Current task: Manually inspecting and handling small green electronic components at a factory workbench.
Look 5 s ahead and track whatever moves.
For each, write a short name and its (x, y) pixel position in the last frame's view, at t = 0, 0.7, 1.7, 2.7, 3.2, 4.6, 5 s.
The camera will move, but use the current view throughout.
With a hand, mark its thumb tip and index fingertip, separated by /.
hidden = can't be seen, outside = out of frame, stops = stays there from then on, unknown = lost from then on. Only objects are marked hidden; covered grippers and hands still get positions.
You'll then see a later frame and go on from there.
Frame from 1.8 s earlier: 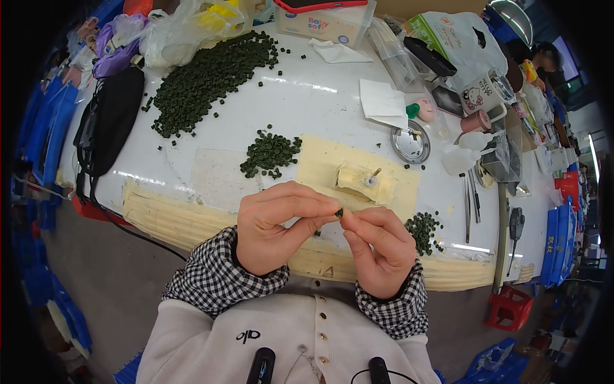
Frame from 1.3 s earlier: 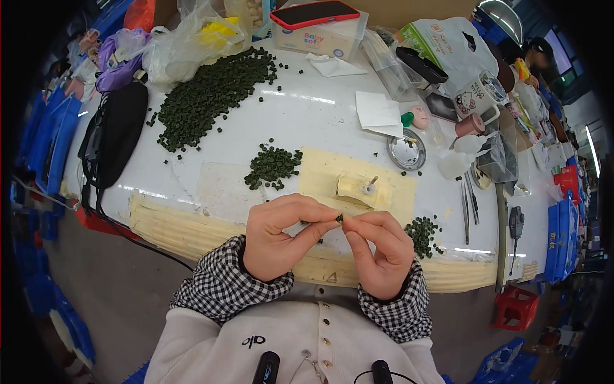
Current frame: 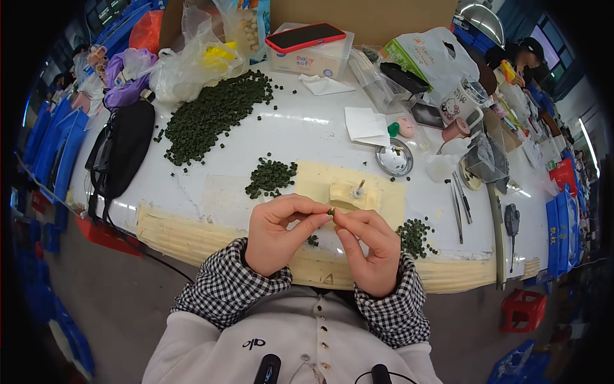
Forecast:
small dark green component: (331, 211) (331, 215) (334, 189) (329, 192) (335, 201) (331, 189) (330, 189)
thin metal needle tool: hidden hidden hidden (384, 182) (351, 195) (344, 181) hidden
left hand: (322, 221)/(327, 210) (321, 221)/(327, 211) (321, 200)/(328, 188) (317, 198)/(326, 189) (324, 206)/(332, 197) (318, 195)/(326, 184) (317, 194)/(328, 181)
right hand: (340, 232)/(338, 212) (341, 234)/(336, 213) (344, 210)/(339, 184) (398, 185)/(403, 178) (359, 194)/(359, 188) (358, 207)/(357, 184) (344, 210)/(335, 184)

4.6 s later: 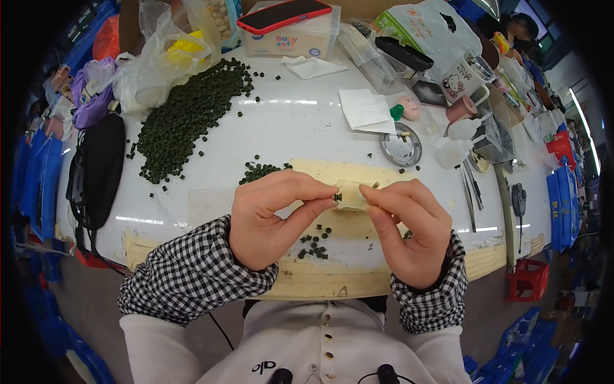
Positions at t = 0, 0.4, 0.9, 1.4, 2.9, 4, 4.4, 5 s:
small dark green component: (338, 197) (337, 198) (337, 200) (338, 197) (336, 194) (338, 218) (337, 227) (317, 236)
left hand: (322, 204)/(332, 192) (321, 205)/(334, 190) (320, 207)/(333, 192) (321, 205)/(333, 190) (315, 204)/(330, 190) (324, 221)/(332, 215) (324, 229)/(331, 223) (306, 237)/(314, 230)
right hand: (371, 215)/(369, 190) (355, 221)/(343, 193) (351, 226)/(338, 198) (354, 224)/(343, 192) (352, 221)/(338, 195) (440, 224)/(442, 214) (431, 264)/(438, 255) (415, 235)/(419, 231)

